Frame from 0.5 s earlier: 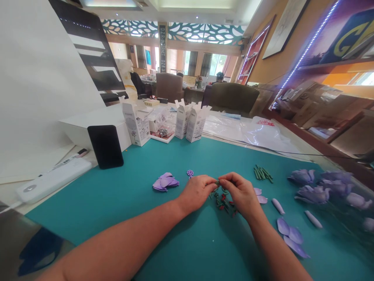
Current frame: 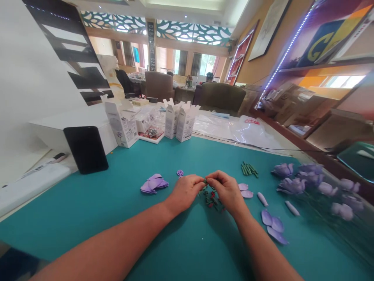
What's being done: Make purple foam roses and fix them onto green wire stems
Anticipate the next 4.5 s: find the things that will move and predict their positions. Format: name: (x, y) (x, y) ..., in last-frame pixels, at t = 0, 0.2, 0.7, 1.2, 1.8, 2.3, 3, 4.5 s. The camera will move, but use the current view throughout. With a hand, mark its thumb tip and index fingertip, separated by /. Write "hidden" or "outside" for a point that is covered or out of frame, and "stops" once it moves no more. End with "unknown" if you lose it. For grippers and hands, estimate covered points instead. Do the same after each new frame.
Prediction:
short green stem tube: hidden hidden hidden (251, 171) (244, 164) (218, 174) (216, 178) (209, 176)
left hand: (204, 184)/(204, 192) (205, 184)/(204, 193) (205, 183)/(204, 191) (204, 182)/(205, 189) (204, 182)/(208, 179) (205, 184)/(210, 180) (207, 187)/(211, 181) (206, 182)/(205, 191)
right hand: (207, 180)/(205, 182) (217, 173)/(211, 174) (260, 169)/(255, 167) (255, 170)/(253, 170) (244, 165)/(244, 166) (219, 170)/(223, 168) (215, 173)/(224, 172) (214, 175)/(212, 173)

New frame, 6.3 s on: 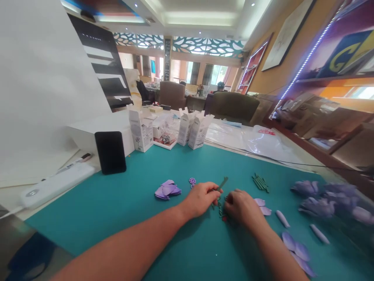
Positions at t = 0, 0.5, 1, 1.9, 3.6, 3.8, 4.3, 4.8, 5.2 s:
green plastic flower stem: (218, 189) (220, 192) (224, 196) (224, 190) (218, 185) (217, 186) (218, 188) (218, 189) (221, 191)
short green stem tube: (223, 183) (227, 186) (232, 192) hidden hidden hidden hidden hidden hidden
short green stem tube: hidden hidden hidden hidden (263, 180) (264, 180) (236, 181) (231, 185) (230, 187)
small red connector pin: hidden (233, 186) (237, 189) (227, 188) (220, 183) (219, 183) (223, 186) (224, 189) (225, 190)
left hand: (218, 194)/(222, 195) (222, 201)/(228, 194) (221, 202)/(229, 200) (224, 191)/(224, 200) (217, 187)/(220, 192) (217, 187)/(220, 191) (219, 193)/(226, 189) (220, 190)/(225, 193) (223, 193)/(227, 194)
right hand: (230, 200)/(228, 205) (235, 186)/(233, 183) (236, 184)/(234, 187) (229, 185)/(228, 189) (265, 180)/(266, 179) (269, 178)/(268, 178) (233, 180)/(234, 175) (239, 181)/(240, 182) (236, 182)/(241, 182)

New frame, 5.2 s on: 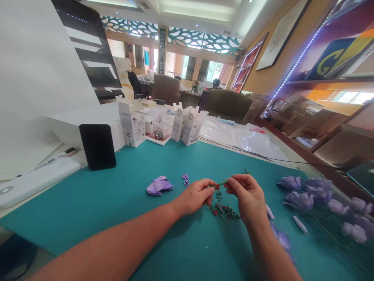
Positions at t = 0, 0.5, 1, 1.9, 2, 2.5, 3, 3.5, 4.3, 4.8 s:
short green stem tube: (223, 183) (222, 184) (220, 185) (221, 182) (220, 184) (217, 181) (213, 178) (214, 179) (217, 187) (219, 188)
left hand: (215, 189)/(219, 191) (215, 191)/(220, 193) (215, 190)/(218, 197) (215, 190)/(219, 193) (217, 188)/(220, 195) (215, 185)/(216, 195) (210, 183)/(214, 191) (211, 185)/(215, 192) (215, 192)/(219, 194) (216, 194)/(220, 189)
right hand: (228, 178)/(233, 179) (227, 179)/(232, 178) (225, 181)/(229, 180) (224, 180)/(224, 180) (223, 181)/(224, 182) (227, 184)/(224, 183) (223, 203)/(217, 208) (223, 206)/(219, 209) (225, 182)/(225, 186) (223, 183)/(225, 189)

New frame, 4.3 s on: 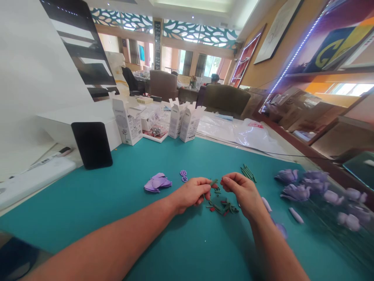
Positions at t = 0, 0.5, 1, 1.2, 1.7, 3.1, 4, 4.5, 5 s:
right hand: (222, 177)/(222, 181) (221, 178)/(222, 184) (219, 178)/(222, 186) (220, 179)/(221, 186) (219, 179)/(221, 186) (218, 180)/(222, 189) (217, 178)/(220, 187) (254, 178)/(250, 179) unknown

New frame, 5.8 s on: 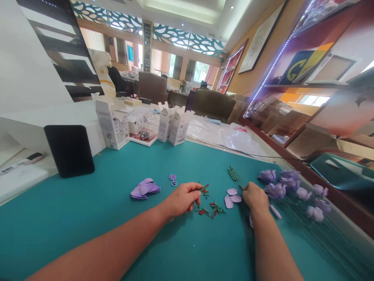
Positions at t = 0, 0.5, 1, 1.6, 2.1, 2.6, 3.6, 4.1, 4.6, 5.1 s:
short green stem tube: (241, 188) (227, 177) (214, 181) (210, 185) (209, 186) (208, 187) (206, 186) stops
left hand: (201, 194)/(207, 192) (199, 189)/(206, 187) (199, 190)/(203, 191) (201, 192)/(206, 193) (201, 194)/(206, 196) (202, 193)/(204, 200) (201, 191)/(201, 201) (201, 191)/(198, 202) (201, 191)/(201, 201) (200, 190)/(204, 195)
right hand: (250, 192)/(245, 189) (223, 178)/(221, 175) (208, 181)/(209, 177) (212, 176)/(214, 182) (211, 177)/(213, 184) (212, 176)/(210, 189) (212, 175)/(210, 191) (210, 175)/(209, 191) (211, 175)/(207, 189) (212, 179)/(206, 188)

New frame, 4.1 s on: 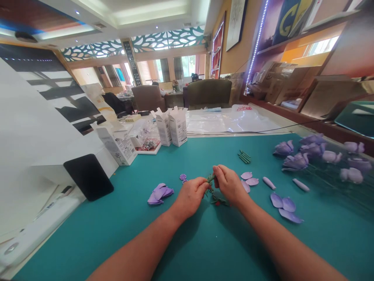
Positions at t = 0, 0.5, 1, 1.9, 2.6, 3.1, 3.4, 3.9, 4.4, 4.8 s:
left hand: (208, 184)/(208, 195) (208, 184)/(211, 193) (207, 183)/(213, 187) (208, 182)/(212, 184) (207, 182)/(211, 185) (207, 181)/(210, 188) (207, 182)/(209, 190) stops
right hand: (213, 166)/(217, 182) (214, 166)/(215, 180) (216, 169)/(215, 179) (232, 190)/(229, 193) (226, 183)/(223, 186) (219, 169)/(220, 171) (217, 168)/(220, 173) stops

